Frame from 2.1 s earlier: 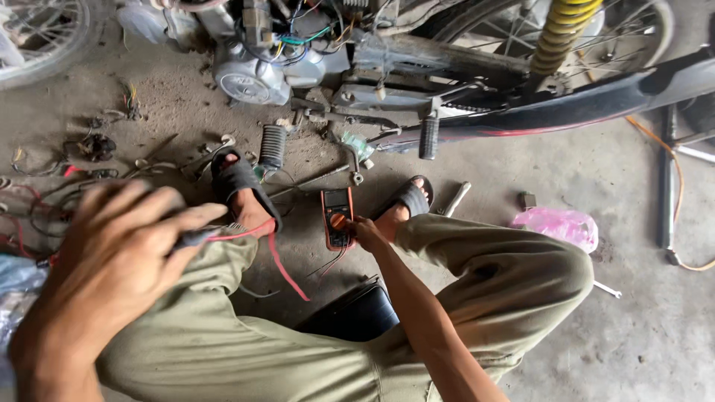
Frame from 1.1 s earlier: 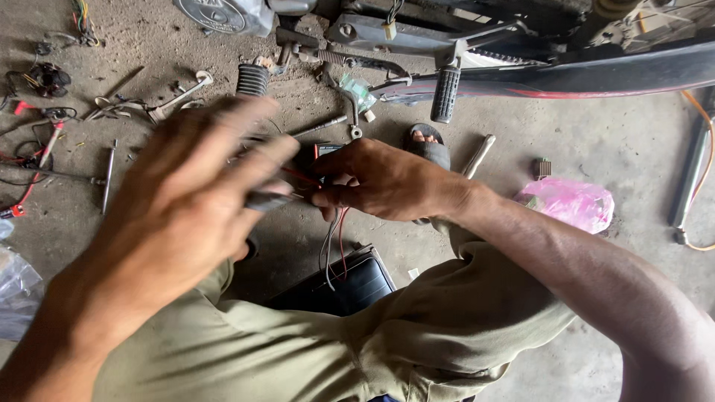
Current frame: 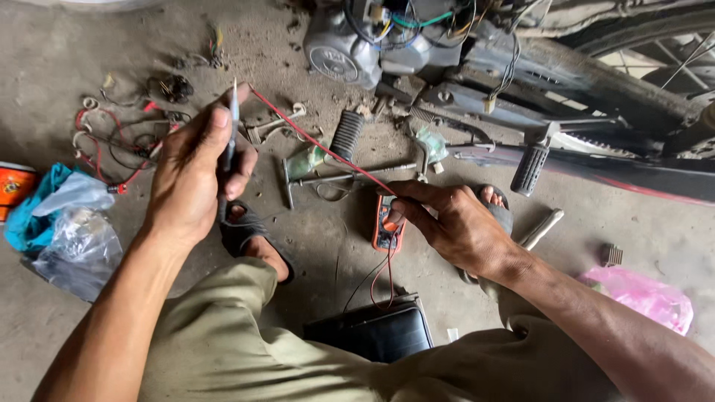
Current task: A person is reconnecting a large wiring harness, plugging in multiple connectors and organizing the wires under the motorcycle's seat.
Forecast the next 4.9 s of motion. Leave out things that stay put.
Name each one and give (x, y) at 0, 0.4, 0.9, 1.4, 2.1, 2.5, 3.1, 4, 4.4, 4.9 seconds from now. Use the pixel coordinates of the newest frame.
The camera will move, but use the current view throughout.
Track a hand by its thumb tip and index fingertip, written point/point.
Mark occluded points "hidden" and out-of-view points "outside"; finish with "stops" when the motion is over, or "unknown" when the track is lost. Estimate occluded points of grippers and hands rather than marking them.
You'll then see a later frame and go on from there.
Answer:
black and grey test probe with lead: (229, 151) (248, 164) (253, 173) (300, 197) (304, 67) (304, 53) (302, 51) (303, 56) stops
red test probe with lead: (385, 188) (404, 191) (424, 187) (383, 202) (467, 106) (479, 123) (509, 136) (516, 81) (532, 73) (506, 86)
left hand: (225, 119)/(248, 93) (249, 127)/(273, 105) (254, 137)/(267, 120) (309, 174)/(330, 151) (304, 82)/(315, 60) (305, 71)/(320, 60) (301, 62)/(310, 46) (301, 69)/(314, 55) (297, 74)/(312, 58) (303, 71)/(317, 56)
right hand: (400, 210)/(386, 197) (415, 212)/(403, 199) (429, 203)/(416, 190) (394, 212)/(378, 196) (469, 116)/(465, 106) (480, 132)/(473, 131) (508, 143)/(490, 132) (515, 93)/(521, 94) (529, 83)/(530, 90) (510, 102)/(509, 99)

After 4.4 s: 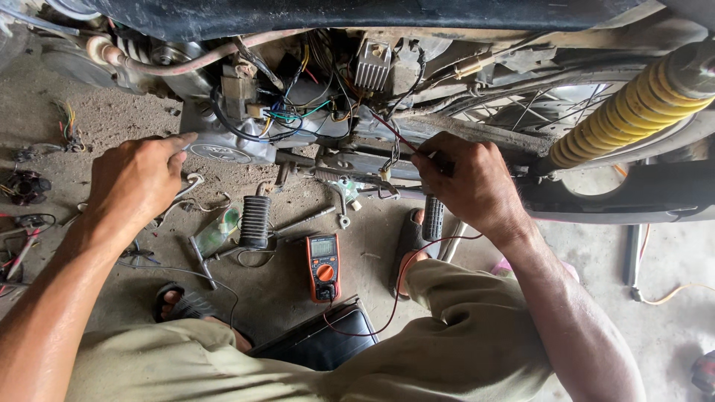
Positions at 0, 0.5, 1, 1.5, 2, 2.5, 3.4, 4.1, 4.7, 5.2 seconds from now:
red test probe with lead: (418, 152) (398, 158) (395, 155) (390, 153) (391, 149) (368, 127) (352, 105) (353, 102) (356, 112) (350, 113)
right hand: (418, 162)/(420, 166) (406, 174)/(403, 167) (396, 166)/(397, 163) (391, 162)/(391, 158) (394, 159)/(393, 155) (367, 133)/(367, 127) (362, 116)/(364, 107) (358, 114)/(363, 107) (360, 125)/(366, 127) (357, 126)/(354, 118)

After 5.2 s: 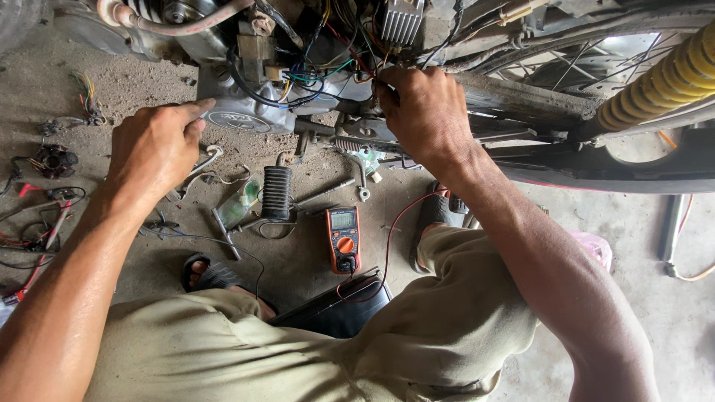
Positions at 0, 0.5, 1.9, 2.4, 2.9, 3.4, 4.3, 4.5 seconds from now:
right hand: (382, 91)/(378, 82) (384, 93)/(381, 90) (384, 93)/(378, 82) (390, 90)/(392, 88) (386, 89)/(391, 88) (383, 87)/(390, 86) (384, 86)/(383, 80) (381, 91)/(380, 83)

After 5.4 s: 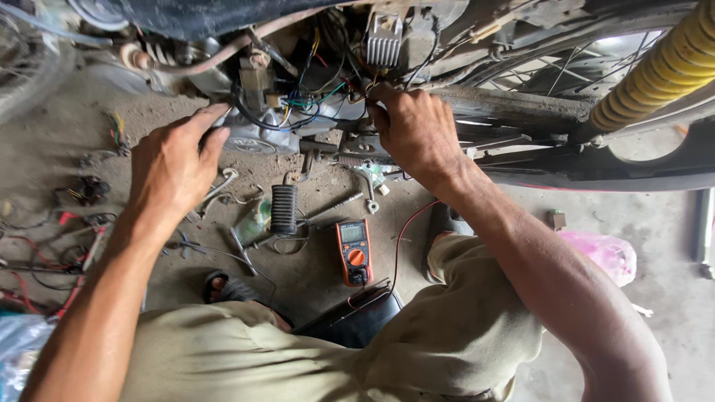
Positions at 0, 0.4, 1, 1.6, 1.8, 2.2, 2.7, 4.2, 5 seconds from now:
black and grey test probe with lead: (218, 123) (268, 72) (313, 58) (287, 59) (297, 56) (312, 49) (319, 55) (303, 52) (303, 54)
red test probe with lead: (366, 98) (366, 107) (387, 99) (355, 72) (341, 65) (346, 61) (352, 67) (349, 67) (343, 67)
left hand: (228, 136)/(226, 112) (278, 85)/(286, 66) (304, 74)/(307, 64) (304, 62)/(310, 55) (314, 63)/(319, 53) (315, 83)/(321, 55) (316, 92)/(324, 78) (325, 61)/(326, 47) (318, 65)/(320, 54)
right hand: (374, 108)/(375, 98) (380, 135)/(378, 134) (398, 122)/(395, 123) (361, 83)/(351, 66) (340, 76)/(332, 56) (347, 70)/(345, 53) (350, 71)/(354, 63) (337, 66)/(334, 59) (329, 70)/(330, 61)

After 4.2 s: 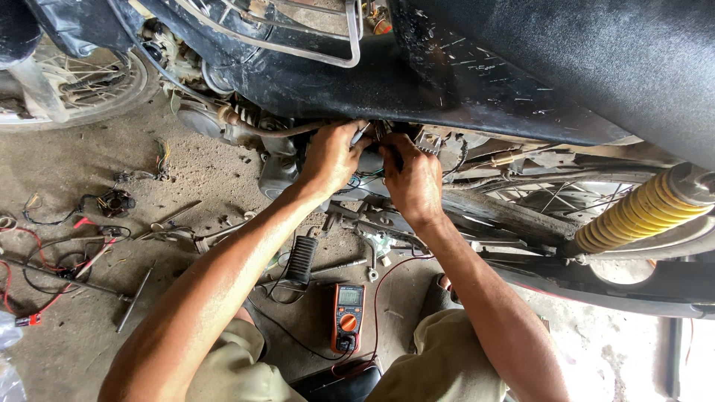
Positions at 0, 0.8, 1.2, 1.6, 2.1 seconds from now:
black and grey test probe with lead: (357, 136) (358, 138) (358, 139) (352, 133) (309, 158)
red test probe with lead: (393, 156) (388, 155) (379, 156) (373, 147) (371, 146)
left hand: (372, 146)/(375, 137) (367, 149)/(370, 141) (362, 156)/(363, 148) (355, 150)/(355, 153) (343, 160)/(333, 180)
right hand: (384, 153)/(383, 148) (377, 155)/(379, 148) (371, 152)/(375, 139) (372, 147)/(377, 134) (369, 148)/(377, 132)

